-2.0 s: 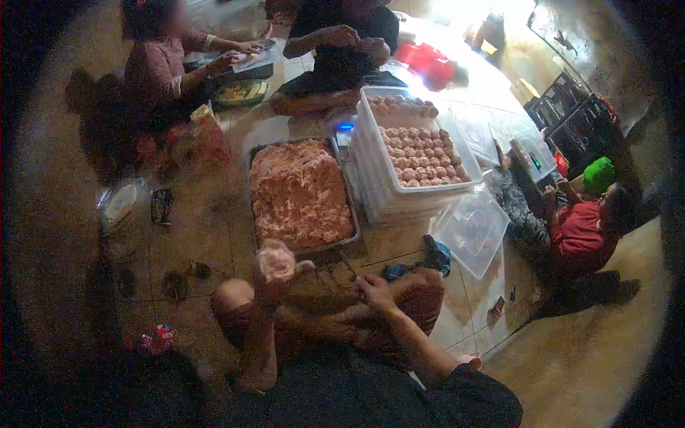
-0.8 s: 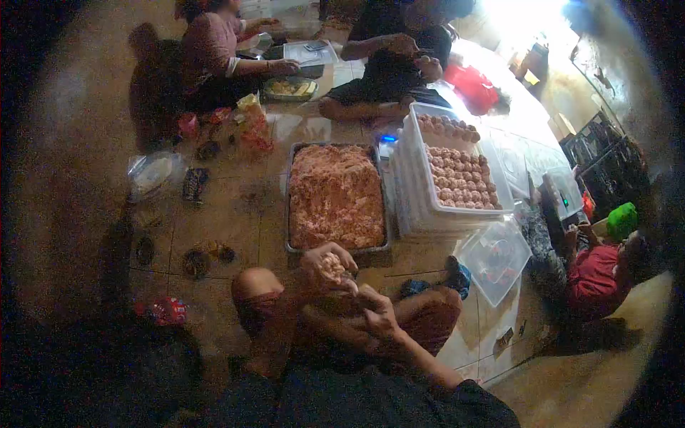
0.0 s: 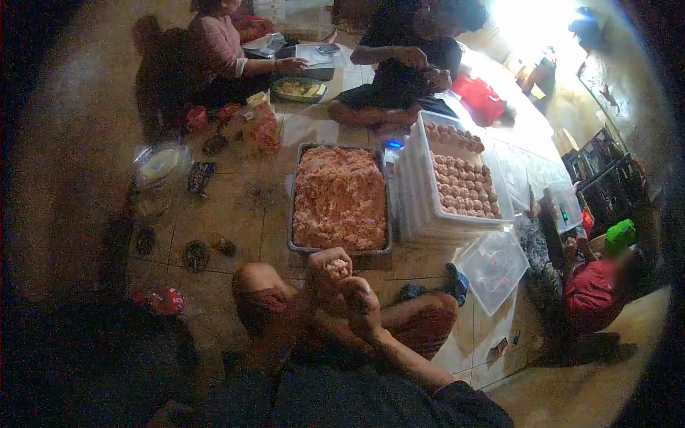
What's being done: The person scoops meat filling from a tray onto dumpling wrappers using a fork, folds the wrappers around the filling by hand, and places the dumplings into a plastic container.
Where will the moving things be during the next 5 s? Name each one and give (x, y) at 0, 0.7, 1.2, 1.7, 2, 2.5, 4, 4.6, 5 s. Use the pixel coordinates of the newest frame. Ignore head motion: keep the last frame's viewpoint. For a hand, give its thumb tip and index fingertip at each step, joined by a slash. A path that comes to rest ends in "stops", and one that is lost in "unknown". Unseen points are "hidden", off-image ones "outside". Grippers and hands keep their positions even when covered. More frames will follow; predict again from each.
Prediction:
metal fork: (368, 279) (360, 275) (360, 273) (369, 273) (359, 277) (356, 276) (371, 277) (392, 282) (377, 273)
meat-filled dumpling: (337, 270) (335, 266) (336, 263) (332, 264) (338, 265) (337, 266) (335, 265) (309, 269) (315, 273)
left hand: (356, 274)/(349, 254) (349, 271)/(340, 265) (353, 268)/(345, 264) (353, 276)/(346, 263) (351, 267)/(351, 261) (337, 259)/(333, 258) (343, 272)/(344, 261) (329, 277)/(325, 268) (326, 280)/(333, 268)
right hand: (349, 290)/(344, 282) (380, 286)/(376, 280) (380, 280)/(378, 274) (379, 285)/(379, 278) (377, 287)/(377, 279) (372, 286)/(372, 278) (383, 287)/(384, 280) (392, 279)/(395, 277) (381, 274)/(381, 275)

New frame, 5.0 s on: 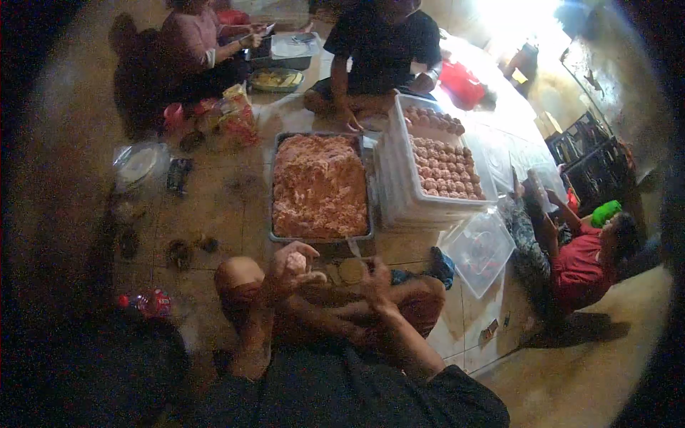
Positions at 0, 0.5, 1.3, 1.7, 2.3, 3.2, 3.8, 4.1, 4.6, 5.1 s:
metal fork: (361, 260) (347, 261) (346, 225) (352, 228) (363, 235) (363, 235) (363, 235) (363, 235) (350, 228) (357, 232)
meat-filled dumpling: (295, 263) (306, 253) (308, 247) (340, 228) (379, 179) (414, 132) (412, 134) hidden hidden hidden
left hand: (308, 269)/(314, 257) (319, 264)/(317, 256) (287, 233)/(312, 248) (318, 215)/(331, 212) (242, 249)/(258, 237) (255, 239)/(280, 233) (258, 232)/(278, 228) (291, 242)/(297, 241) (339, 282)/(343, 276) (344, 283)/(351, 275)
right hand: (364, 260)/(365, 261) (354, 276)/(354, 267) (351, 230)/(351, 219) (348, 235)/(349, 212) (436, 124)/(437, 115) (411, 128)/(416, 122) (413, 131)/(426, 118) (415, 154)/(418, 154) (344, 237)/(345, 228) (364, 239)/(364, 223)

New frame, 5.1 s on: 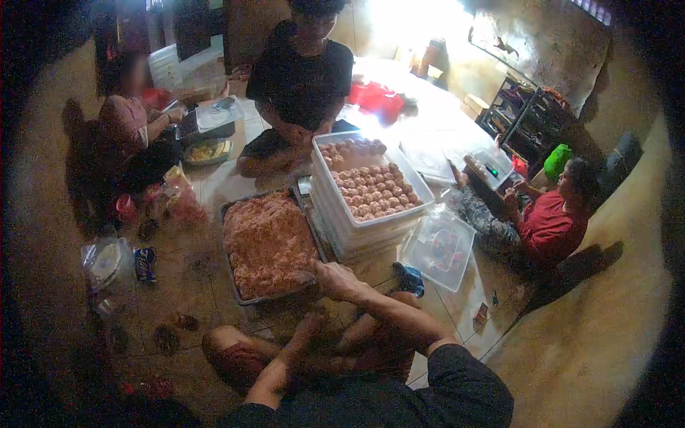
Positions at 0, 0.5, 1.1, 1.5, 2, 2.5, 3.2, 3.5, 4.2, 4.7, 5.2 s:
metal fork: (312, 275) (311, 281) (311, 278) (307, 278) (310, 281) (305, 255) (312, 250) (301, 239) (298, 249) (301, 252) (290, 255)
round dumpling wrapper: hidden hidden hidden (303, 323) (300, 325) (289, 320) (269, 305) (273, 309) (283, 319) (286, 319) (265, 298)
left hand: (321, 323)/(326, 314) (322, 324)/(322, 315) (317, 304)/(312, 298) (296, 314)/(291, 312) (290, 312)/(296, 315) (271, 305)/(287, 305) (279, 304)/(270, 288) (266, 304)/(261, 290) (271, 305)/(275, 300) (265, 306)/(276, 303) (230, 291)/(266, 279)
right hand: (321, 279)/(316, 265) (313, 287)/(312, 281) (318, 286)/(316, 277) (312, 285)/(313, 284) (315, 283)/(311, 274) (308, 253)/(306, 254) (319, 250)/(321, 246) (306, 243)/(304, 235) (298, 254)/(291, 242) (302, 256)/(299, 249) (299, 260)/(298, 255)

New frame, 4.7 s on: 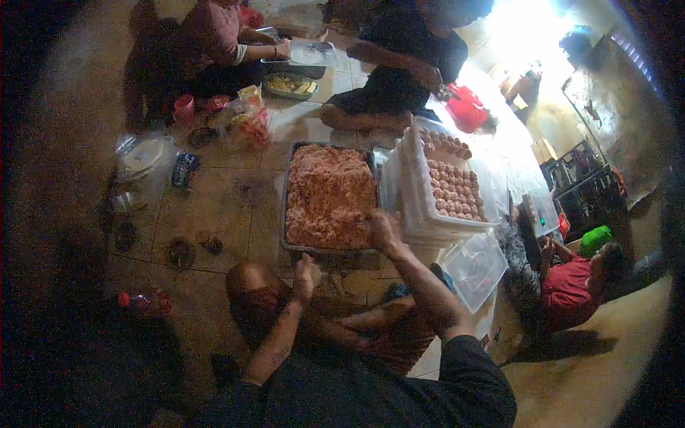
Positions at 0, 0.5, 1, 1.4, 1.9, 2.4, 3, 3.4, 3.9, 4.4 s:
metal fork: (364, 218) (367, 219) (334, 264) (332, 269) (353, 239) (337, 208) (372, 222) (333, 224) (340, 248) (330, 277)
round dumpling wrapper: (318, 277) (319, 252) (316, 254) (308, 261) (308, 277) (318, 284) (311, 277) (318, 282) (311, 260) (307, 264)
left hand: (305, 257)/(313, 257) (286, 231)/(328, 232) (270, 234)/(321, 221) (265, 237)/(317, 231) (283, 248)/(323, 255) (295, 257)/(328, 267) (290, 254)/(320, 259) (292, 256)/(320, 264) (281, 241)/(316, 236) (278, 242)/(318, 240)
right hand: (364, 223)/(363, 214) (374, 228)/(374, 222) (343, 275)/(340, 266) (355, 283)/(349, 274) (363, 255)/(354, 237) (348, 216)/(348, 201) (373, 230)/(374, 226) (343, 232)/(339, 219) (355, 254)/(353, 247) (349, 281)/(347, 271)

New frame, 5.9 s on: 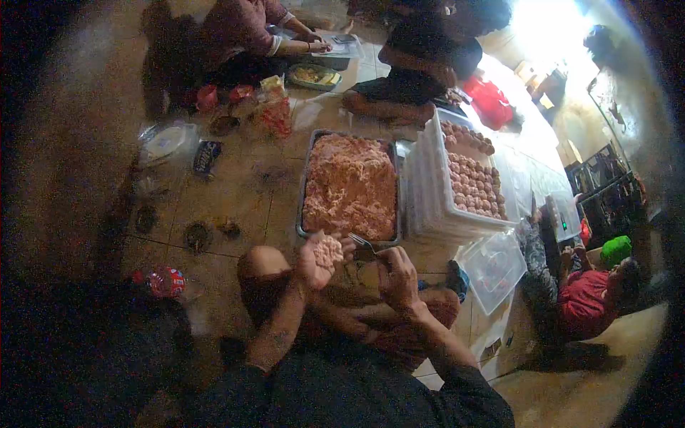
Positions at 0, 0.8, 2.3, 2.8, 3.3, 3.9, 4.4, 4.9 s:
metal fork: (369, 247) (358, 236) (353, 242) (358, 243) (388, 239) (375, 262) (377, 262) (378, 242)
round dumpling wrapper: (327, 251) (324, 237) (322, 232) (320, 230) (364, 248) (355, 234) (343, 230) (327, 223)
left hand: (312, 230)/(334, 230) (320, 228)/(325, 217) (300, 212)/(329, 206) (295, 212)/(324, 205) (352, 233)/(365, 227) (365, 237)/(370, 226) (357, 244)/(361, 236) (331, 228)/(346, 217)
right hand: (380, 264)/(381, 257) (364, 249)/(367, 243) (363, 255)/(365, 248) (371, 249)/(371, 244) (375, 246)/(371, 243) (375, 268)/(371, 261) (384, 266)/(378, 262) (381, 254)/(380, 245)

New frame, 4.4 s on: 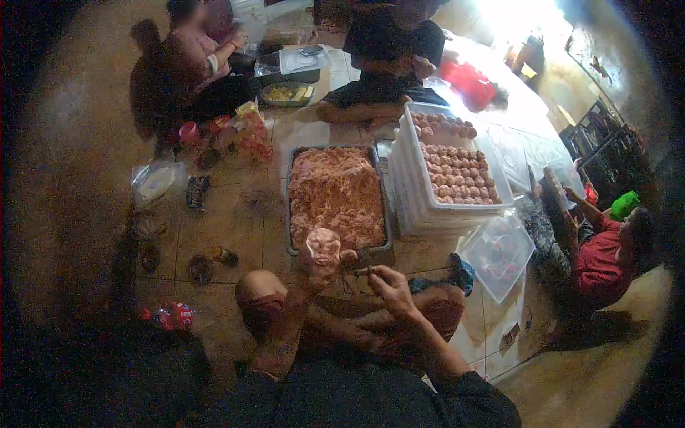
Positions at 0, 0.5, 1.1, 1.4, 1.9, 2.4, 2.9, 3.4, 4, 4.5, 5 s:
metal fork: (364, 271) (359, 252) (356, 269) (351, 273) (349, 282) (353, 283) (363, 276) (361, 254) (346, 273) (345, 272) (340, 277)
round dumpling wrapper: (323, 245) (301, 243) (317, 251) (325, 258) (328, 262) (319, 260) (318, 257) (324, 262) (324, 264) (329, 263) (323, 269)
left hand: (337, 257)/(342, 248) (304, 247)/(321, 233) (309, 246)/(325, 243) (323, 253)/(336, 248) (326, 255)/(337, 244) (320, 256)/(327, 241) (340, 265)/(330, 248) (345, 271)/(331, 262) (339, 261)/(330, 260) (342, 264)/(341, 258) (342, 269)/(330, 267)
right hand: (371, 274)/(366, 271) (365, 264)/(362, 255) (359, 274)/(351, 273) (351, 281)/(346, 275) (353, 291)/(347, 285) (356, 293)/(349, 288) (373, 290)/(373, 278) (367, 264)/(368, 255) (366, 279)/(363, 273) stops

